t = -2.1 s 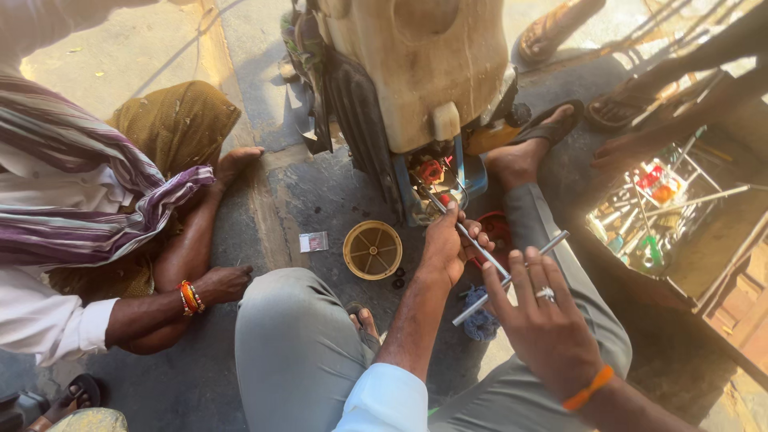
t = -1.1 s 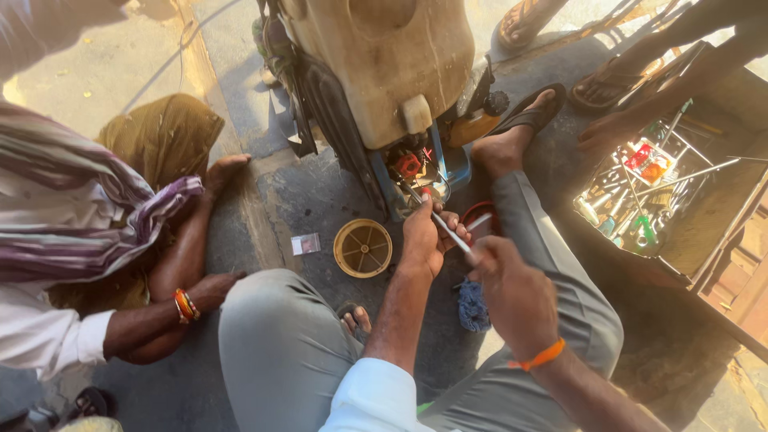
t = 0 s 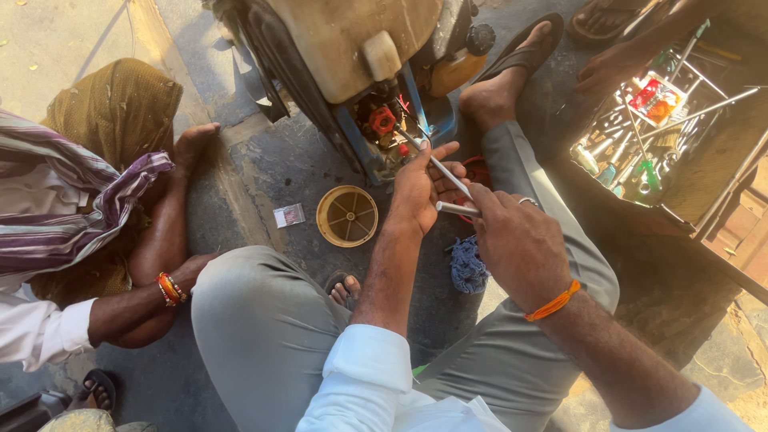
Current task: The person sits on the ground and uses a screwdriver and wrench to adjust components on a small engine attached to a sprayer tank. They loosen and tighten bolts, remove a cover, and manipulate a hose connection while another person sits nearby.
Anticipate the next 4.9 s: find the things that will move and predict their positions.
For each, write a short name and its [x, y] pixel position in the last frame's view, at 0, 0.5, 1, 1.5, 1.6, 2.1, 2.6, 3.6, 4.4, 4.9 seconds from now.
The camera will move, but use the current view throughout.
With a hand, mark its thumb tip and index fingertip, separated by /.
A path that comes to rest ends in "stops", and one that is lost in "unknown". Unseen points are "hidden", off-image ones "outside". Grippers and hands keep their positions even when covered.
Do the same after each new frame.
T-handle socket wrench: [454, 180] [460, 178] [459, 182] [468, 172] [457, 175] [460, 171] [457, 178] [458, 168] [467, 163] [458, 170]
right hand: [476, 218]/[474, 188] [480, 203]/[489, 174] [511, 188]/[523, 178] [501, 212]/[524, 195] [494, 214]/[514, 202] [509, 188]/[514, 203] [512, 185]/[525, 192] [494, 200]/[518, 195] [493, 217]/[502, 176] [490, 213]/[500, 167]

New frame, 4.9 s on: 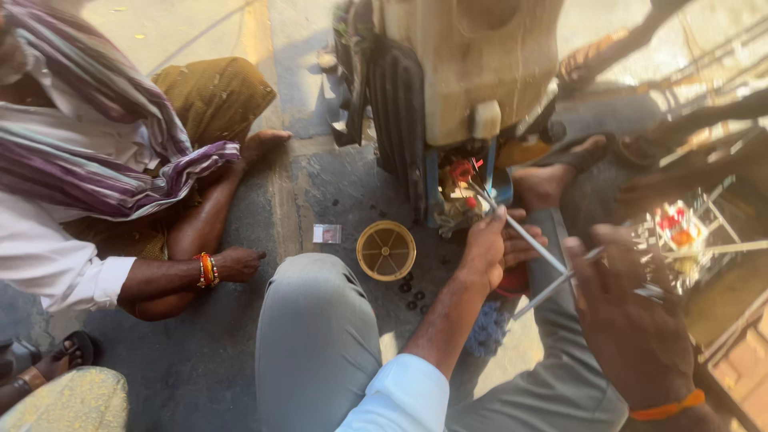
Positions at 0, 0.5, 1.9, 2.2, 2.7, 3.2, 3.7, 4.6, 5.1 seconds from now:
T-handle socket wrench: [529, 240] [530, 241] [525, 239] [518, 232] [519, 235] [508, 241] [502, 243] [511, 243] [507, 251]
left hand: [498, 207]/[521, 214] [496, 213]/[518, 219] [496, 207]/[516, 218] [500, 208]/[521, 222] [496, 209]/[513, 219] [478, 208]/[499, 214] [467, 208]/[495, 212] [475, 206]/[493, 218] [475, 208]/[491, 222]
right hand: [571, 286]/[591, 248] [573, 283]/[602, 251] [562, 278]/[553, 224] [520, 275]/[531, 247] [535, 252]/[524, 252] [520, 276]/[516, 243] [526, 278]/[509, 240] [532, 289]/[542, 266] [526, 300]/[542, 282]

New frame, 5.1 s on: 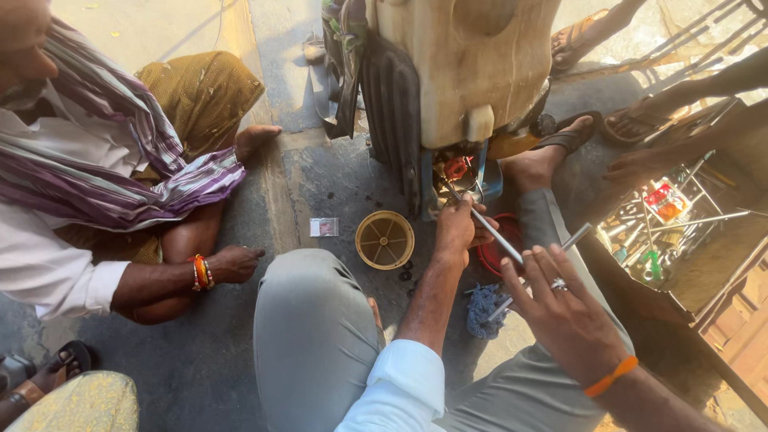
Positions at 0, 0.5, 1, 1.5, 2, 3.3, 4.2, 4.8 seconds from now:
T-handle socket wrench: [498, 238] [495, 241] [492, 240] [485, 233] [488, 238] [507, 225] [499, 242] [494, 237]
left hand: [465, 196]/[481, 209] [462, 194]/[476, 208] [463, 194]/[478, 209] [458, 194]/[478, 212] [458, 194]/[477, 213] [473, 192]/[495, 196] [467, 198]/[487, 204] [465, 198]/[486, 206]
right hand: [520, 284]/[535, 266] [541, 272]/[535, 250] [507, 257]/[514, 240] [511, 265]/[501, 235] [496, 251]/[502, 278] [540, 257]/[539, 235] [557, 268]/[569, 229] [508, 263]/[522, 261]

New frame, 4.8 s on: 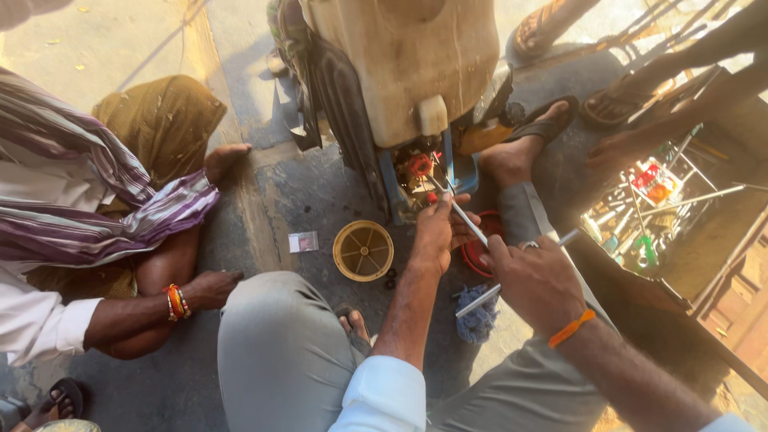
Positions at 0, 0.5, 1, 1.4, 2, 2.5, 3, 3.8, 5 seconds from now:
T-handle socket wrench: [475, 232] [476, 231] [459, 231] [454, 232] [460, 243] [578, 248] [630, 420] hidden hidden
engine sprayer with beige tank and hose: [402, 82] [402, 82] [402, 82] [402, 82] [402, 82] [402, 82] [402, 82] [402, 82] [379, 72]
round yellow strainer: [362, 251] [362, 251] [362, 251] [362, 251] [362, 251] [371, 249] [431, 254] [495, 269] [465, 258]
left hand: [444, 194]/[467, 199] [442, 196]/[465, 199] [423, 198]/[452, 196] [420, 197]/[450, 194] [421, 195]/[448, 196] [359, 249]/[347, 273] [406, 266]/[399, 260] [503, 53]/[469, 42] outside
right hand: [488, 259]/[502, 255] [479, 260]/[488, 247] [491, 264]/[479, 237] [463, 261]/[473, 250] [450, 273]/[461, 258] [626, 296]/[616, 275] [647, 429]/[626, 412] [677, 312]/[679, 304] [414, 264]/[421, 245]

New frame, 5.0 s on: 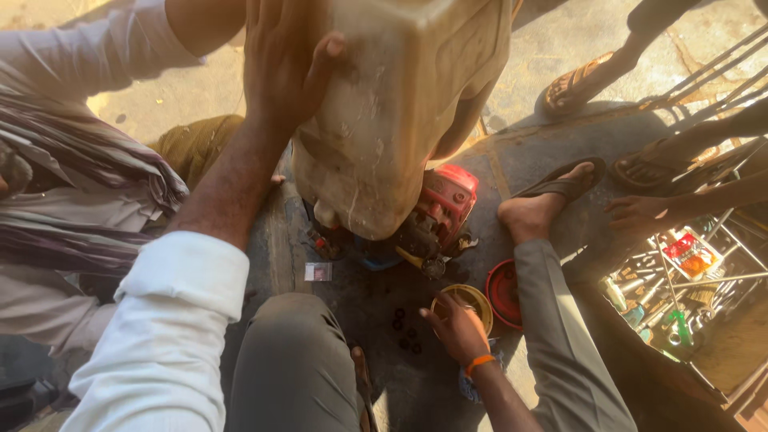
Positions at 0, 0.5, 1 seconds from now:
engine sprayer with beige tank and hose: [390, 126] [369, 129] [355, 125]
round yellow strainer: [466, 310] [474, 304] [477, 321]
left hand: [337, 34]/outside [295, 110]/[227, 15] [392, 18]/[385, 30]
right hand: [420, 307]/[431, 287] [474, 315]/[487, 320] [453, 309]/[462, 318]

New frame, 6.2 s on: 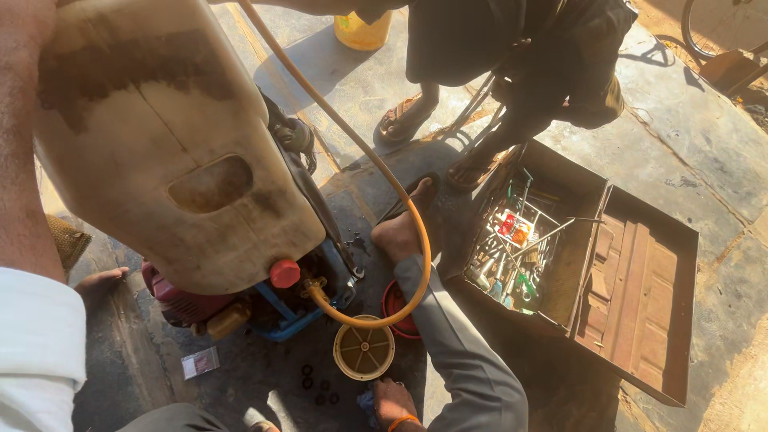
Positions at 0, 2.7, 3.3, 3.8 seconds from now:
blue rag: [368, 401] [406, 374] [403, 389] [403, 389]
small black-handled screwdriver: hidden [371, 362] [373, 389] [373, 389]
right hand: [368, 390]/[378, 375] [360, 406]/[351, 387] [429, 361]/[432, 340] [451, 334]/[455, 321]

